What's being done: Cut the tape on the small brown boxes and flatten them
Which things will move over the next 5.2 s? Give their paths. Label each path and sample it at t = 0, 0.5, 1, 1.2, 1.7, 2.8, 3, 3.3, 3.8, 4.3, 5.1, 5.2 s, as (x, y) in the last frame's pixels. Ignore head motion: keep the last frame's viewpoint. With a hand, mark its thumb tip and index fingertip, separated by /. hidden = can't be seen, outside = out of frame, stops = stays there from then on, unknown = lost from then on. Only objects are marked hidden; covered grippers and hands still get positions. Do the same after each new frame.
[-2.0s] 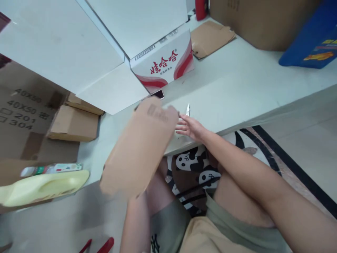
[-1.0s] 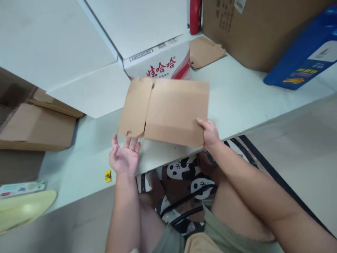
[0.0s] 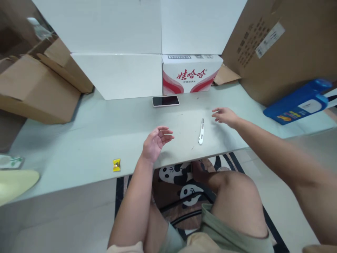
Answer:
small brown cardboard box: (38, 91) (38, 91) (43, 100) (57, 95) (151, 118) (181, 135) (177, 139) (174, 142) (155, 126) (174, 121) (158, 137) (159, 134)
left hand: (158, 130)/(166, 130) (107, 141)/(115, 139) (74, 150)/(77, 148) (65, 155)/(67, 154) (66, 153)/(68, 151) (155, 145)/(151, 130) (151, 141)/(146, 134) (154, 136)/(151, 127) (124, 133)/(127, 129) (165, 137)/(166, 148) (155, 141)/(159, 131) (157, 139)/(160, 129)
right hand: (212, 114)/(212, 112) (164, 127)/(155, 125) (25, 117)/outside (39, 108)/(33, 101) (145, 120)/(137, 113) (214, 127)/(210, 116) (206, 129)/(206, 117) (209, 134)/(201, 139) (197, 133)/(186, 124) (203, 135)/(193, 123) (200, 136)/(201, 127) (200, 138)/(200, 127)

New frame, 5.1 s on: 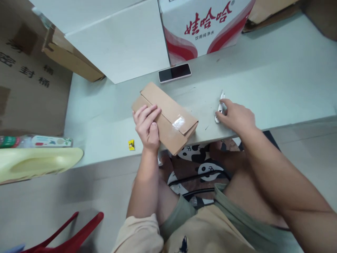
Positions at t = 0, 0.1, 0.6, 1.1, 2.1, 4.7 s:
small brown cardboard box: (166, 117) (167, 114) (167, 113) (167, 112) (166, 111) (178, 103)
white utility knife: (221, 107) (219, 106) (214, 100) (208, 138) (232, 107) hidden
left hand: (155, 122)/(161, 110) (157, 120)/(162, 107) (161, 118)/(163, 107) (161, 118)/(165, 106) (157, 123)/(160, 105) (152, 116)/(148, 115)
right hand: (217, 112)/(219, 101) (216, 115)/(218, 101) (226, 108)/(227, 100) (220, 145)/(210, 139) (239, 126)/(225, 111) (231, 91)/(215, 94)

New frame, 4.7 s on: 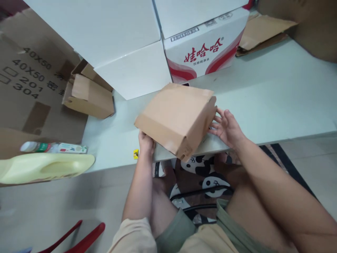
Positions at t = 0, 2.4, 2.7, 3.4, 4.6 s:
small brown cardboard box: (178, 118) (310, 75) (217, 129) (185, 113) (255, 27)
left hand: (155, 129)/(152, 128) (157, 121)/(156, 118) (159, 134)/(167, 123) (163, 131)/(167, 119) (165, 122)/(170, 122)
right hand: (223, 109)/(211, 110) (328, 109)/outside (279, 128)/(262, 123) (185, 134)/(186, 118) unknown

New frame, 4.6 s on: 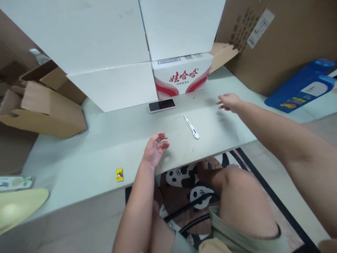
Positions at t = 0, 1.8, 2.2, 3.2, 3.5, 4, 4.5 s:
small brown cardboard box: (45, 112) (168, 140) (180, 131) (158, 119) (171, 116) (164, 140) (167, 140)
left hand: (159, 134)/(163, 134) (101, 144)/(113, 135) (136, 138)/(150, 129) (140, 136)/(144, 135) (156, 139)/(168, 146) (165, 156)/(166, 142) (172, 157)/(176, 143)

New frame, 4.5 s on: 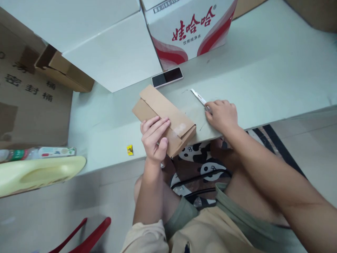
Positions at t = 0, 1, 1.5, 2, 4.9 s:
small brown cardboard box: (165, 119) (171, 113) (172, 113) (168, 112) (161, 117)
white utility knife: (203, 101) (212, 140) (213, 148) (228, 89) (198, 97)
left hand: (166, 138)/(172, 123) (194, 146)/(178, 129) (191, 146)/(178, 130) (184, 149)/(166, 126) (130, 124)/(136, 126)
right hand: (207, 111)/(206, 107) (224, 143)/(217, 147) (228, 154)/(216, 157) (236, 119)/(218, 108) (213, 100)/(213, 103)

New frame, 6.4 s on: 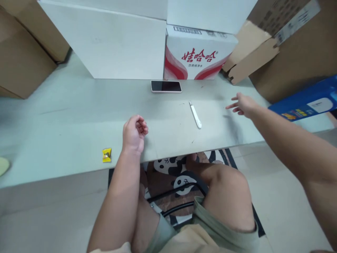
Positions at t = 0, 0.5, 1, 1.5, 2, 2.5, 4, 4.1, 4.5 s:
small brown cardboard box: (252, 51) (252, 51) (234, 71) (235, 67) (234, 64) (230, 55) stops
small brown cardboard box: (24, 60) (24, 60) (24, 60) (24, 60) (24, 60) (24, 60) (108, 99) (144, 114) (170, 126)
left hand: (139, 116)/(140, 120) (134, 118)/(136, 123) (147, 105)/(148, 111) (146, 113)/(148, 116) (150, 105)/(151, 110) (147, 104)/(150, 110) outside outside/(1, 134) (96, 119)/(115, 104)
right hand: (237, 91)/(230, 100) (228, 116)/(227, 116) (224, 94)/(226, 88) (225, 100)/(225, 95) (235, 89)/(235, 88) (226, 86)/(225, 84) (112, 85)/(112, 87) (147, 109)/(128, 105) (198, 126)/(193, 107)

